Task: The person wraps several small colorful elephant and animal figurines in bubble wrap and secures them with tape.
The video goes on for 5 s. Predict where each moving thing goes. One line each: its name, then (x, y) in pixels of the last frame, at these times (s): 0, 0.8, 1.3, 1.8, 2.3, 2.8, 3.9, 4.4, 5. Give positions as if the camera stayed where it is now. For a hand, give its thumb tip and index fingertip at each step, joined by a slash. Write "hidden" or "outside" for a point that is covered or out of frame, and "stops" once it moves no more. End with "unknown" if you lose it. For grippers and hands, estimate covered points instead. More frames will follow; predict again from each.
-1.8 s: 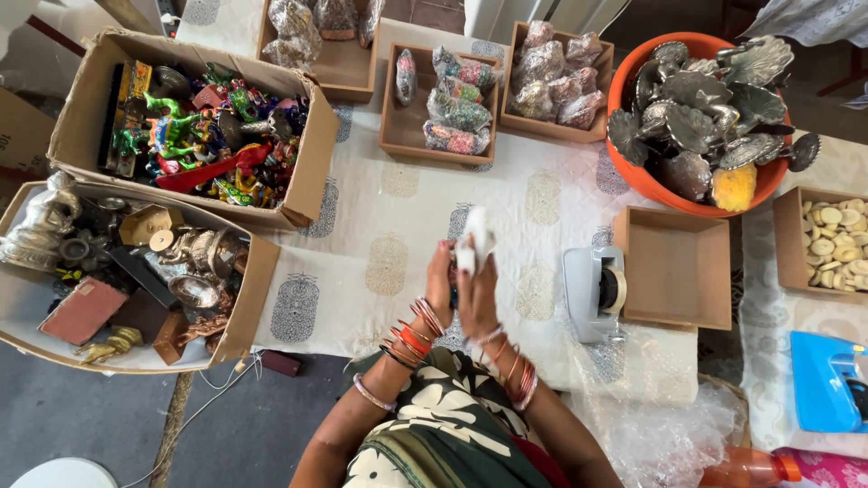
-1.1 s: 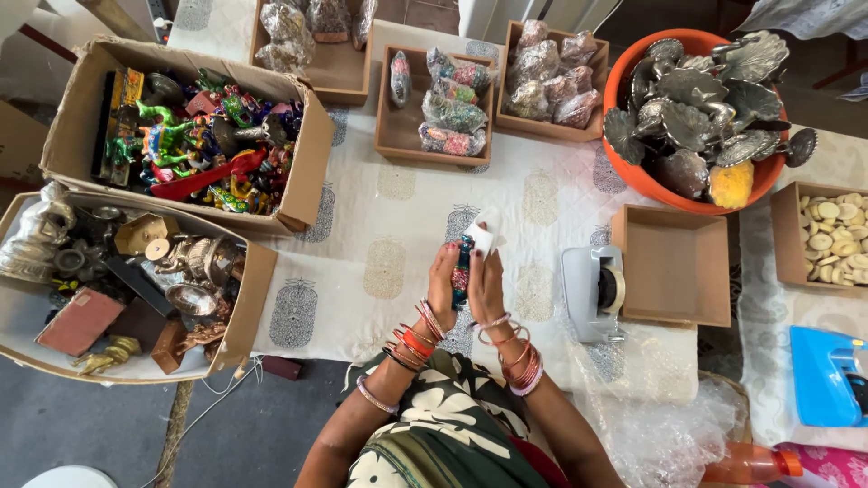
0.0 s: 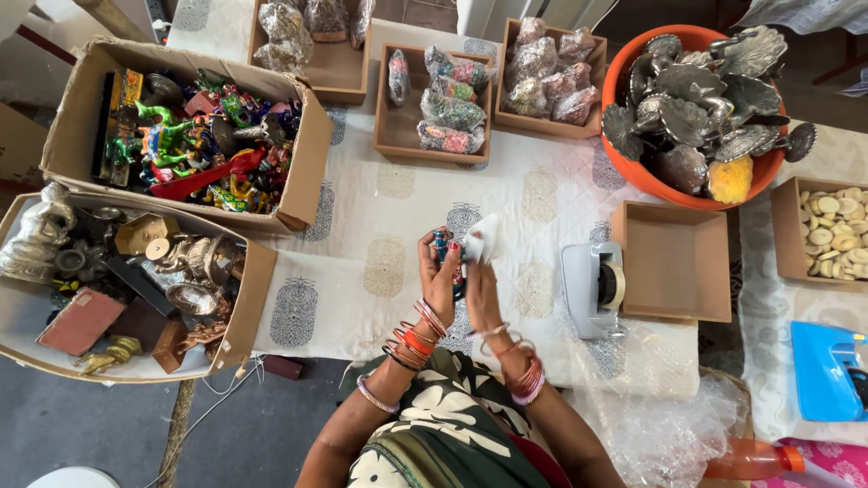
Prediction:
teal painted horse figurine: (449, 260) (455, 258) (457, 256) (453, 262) (467, 263) (459, 258) (456, 257) (450, 255) (444, 265)
white wiping cloth: (479, 240) (469, 271) (473, 285) (466, 279) (478, 255) (476, 262) (477, 261) (477, 269) (462, 280)
left hand: (457, 248)/(446, 232) (463, 259)/(453, 237) (470, 258)/(459, 236) (467, 262)/(461, 242) (469, 260)/(466, 243) (456, 253)/(454, 238) (443, 252)/(439, 234) (443, 243)/(438, 230) (431, 239)/(449, 246)
right hand: (477, 258)/(474, 232) (468, 283)/(456, 273) (474, 290)/(459, 299) (474, 276)/(450, 269) (479, 271)/(464, 261) (477, 273)/(465, 252) (482, 277)/(460, 262) (474, 289)/(486, 257) (464, 303)/(459, 277)

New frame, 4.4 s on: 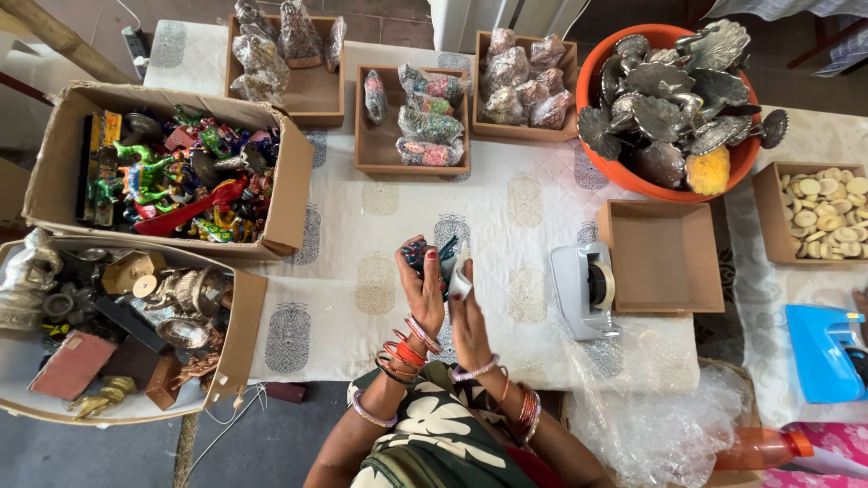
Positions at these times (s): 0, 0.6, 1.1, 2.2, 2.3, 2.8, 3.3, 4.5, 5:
teal painted horse figurine: (433, 263) (429, 274) (436, 275) (439, 294) (431, 284) (438, 284) (442, 281) (435, 278) (459, 286)
white wiping cloth: (460, 275) (448, 287) (452, 274) (451, 277) (454, 286) (461, 270) (463, 262) (464, 273) (494, 277)
left hand: (424, 251)/(419, 239) (414, 249)/(433, 255) (442, 260)/(470, 253) (447, 259)/(466, 252) (440, 254)/(465, 249) (436, 247)/(453, 248) (442, 256)/(462, 260) (437, 251)/(451, 255) (459, 269)/(474, 259)
right hand: (458, 294)/(469, 263) (451, 310)/(445, 285) (451, 309)/(456, 273) (456, 309)/(457, 279) (463, 321)/(458, 293) (454, 302)/(465, 272) (462, 293)/(468, 258) (456, 307)/(461, 276) (489, 309)/(488, 272)

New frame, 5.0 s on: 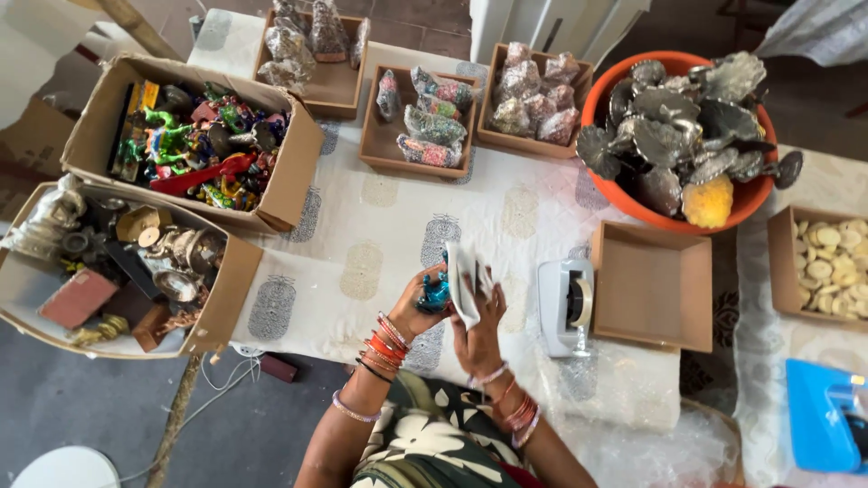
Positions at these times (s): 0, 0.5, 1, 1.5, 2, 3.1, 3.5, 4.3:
teal painted horse figurine: (435, 289) (451, 303) (440, 279) (424, 276) (421, 268) (401, 258) (427, 277) (408, 275)
white wiping cloth: (464, 282) (481, 292) (462, 270) (446, 264) (440, 260) (432, 274) (454, 253) (425, 281)
left hand: (437, 273)/(454, 265) (455, 280)/(469, 275) (430, 242)/(462, 255) (405, 249)/(435, 258) (413, 258)/(424, 237) (401, 256)/(393, 225) (424, 279)/(430, 242) (403, 260)/(415, 236)
right hand: (454, 312)/(460, 276) (470, 328)/(473, 293) (455, 306)/(466, 266) (438, 297)/(452, 268) (438, 281)/(440, 258) (424, 314)/(436, 280) (450, 274)/(438, 273) (407, 315)/(428, 276)

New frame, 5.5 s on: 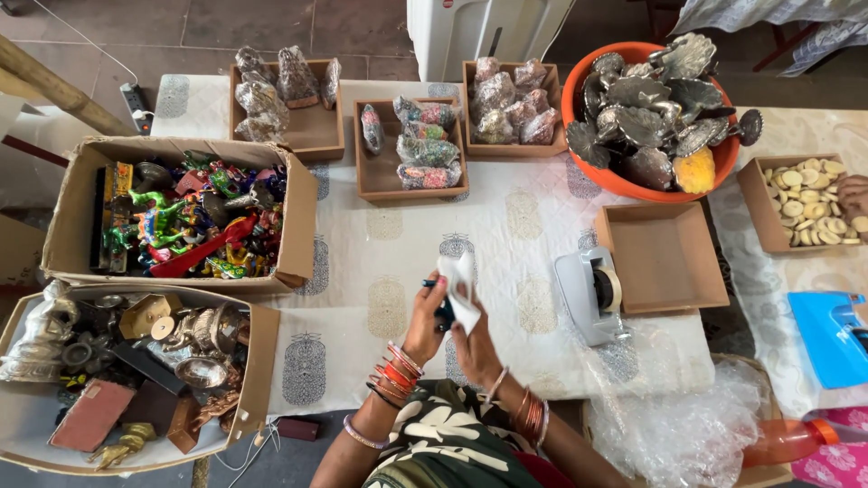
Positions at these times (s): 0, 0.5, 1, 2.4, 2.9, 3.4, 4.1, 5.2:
teal painted horse figurine: (442, 305) (438, 305) (433, 294) (464, 302) (454, 292) (439, 296) (452, 306) (441, 304)
white wiping cloth: (460, 287) (457, 311) (457, 303) (478, 266) (479, 285) (459, 296) (465, 264) (457, 285)
left hand: (440, 281)/(446, 263) (435, 280)/(446, 263) (428, 273)/(443, 256) (449, 287)/(450, 269) (440, 281)/(433, 264) (427, 276)/(421, 260) (450, 284)/(450, 270) (443, 282)/(441, 259)
right hand: (454, 326)/(458, 290) (448, 342)/(451, 304) (453, 336)/(460, 297) (485, 300)/(459, 295) (470, 311)/(454, 315) (450, 332)/(458, 293) (457, 293)/(459, 257) (447, 299)/(445, 281)

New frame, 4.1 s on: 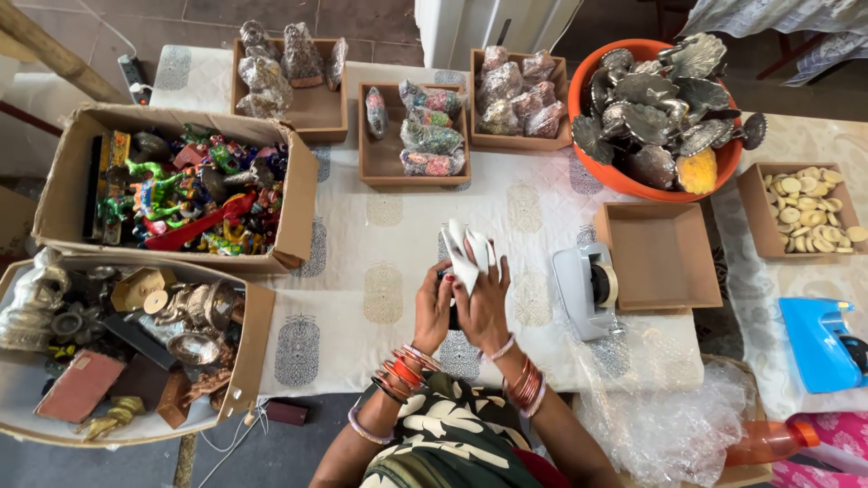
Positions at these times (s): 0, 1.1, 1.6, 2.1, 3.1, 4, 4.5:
teal painted horse figurine: (450, 298) (439, 296) (438, 298) (434, 302) (422, 287) (443, 295) (441, 297)
white wiping cloth: (465, 256) (455, 278) (454, 277) (450, 274) (438, 301) (456, 268) (446, 267)
left hand: (448, 276)/(449, 262) (442, 274)/(440, 250) (442, 272)/(438, 266) (420, 270)/(431, 270) (398, 271)/(411, 273) (427, 273)/(454, 281) (425, 272)/(449, 267)
right hand: (456, 285)/(459, 249) (445, 290)/(444, 272) (443, 303)/(451, 267) (435, 305)/(441, 268) (442, 331)/(447, 294) (464, 294)/(441, 291) (457, 283)/(451, 258)

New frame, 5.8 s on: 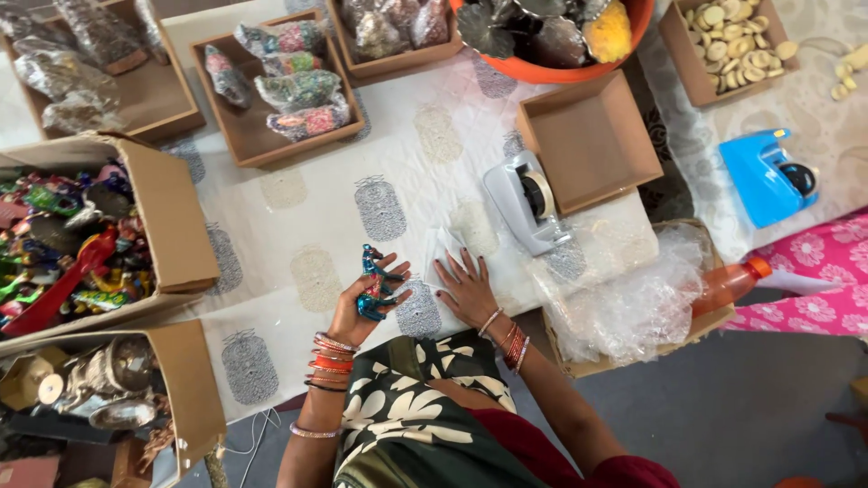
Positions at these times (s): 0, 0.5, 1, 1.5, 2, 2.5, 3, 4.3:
teal painted horse figurine: (374, 285) (354, 262) (354, 238) (350, 225) stops
piece of clear bubble wrap: hidden hidden (615, 332) (615, 332) (624, 344) (628, 366) (663, 355) (594, 387)
left hand: (370, 274)/(395, 256) (367, 276)/(356, 252) (368, 259)/(349, 228) (368, 261)/(363, 235) (377, 256)/(377, 237) (389, 259)/(390, 245) (434, 268)/(438, 259) (562, 384)/(568, 380)
right hand: (438, 293)/(436, 260) (458, 313)/(454, 284) (576, 312)/(583, 295) (632, 348)/(647, 347) (667, 387)/(670, 380) (659, 383)/(650, 384) (714, 347)/(707, 338) (600, 342)/(606, 330)

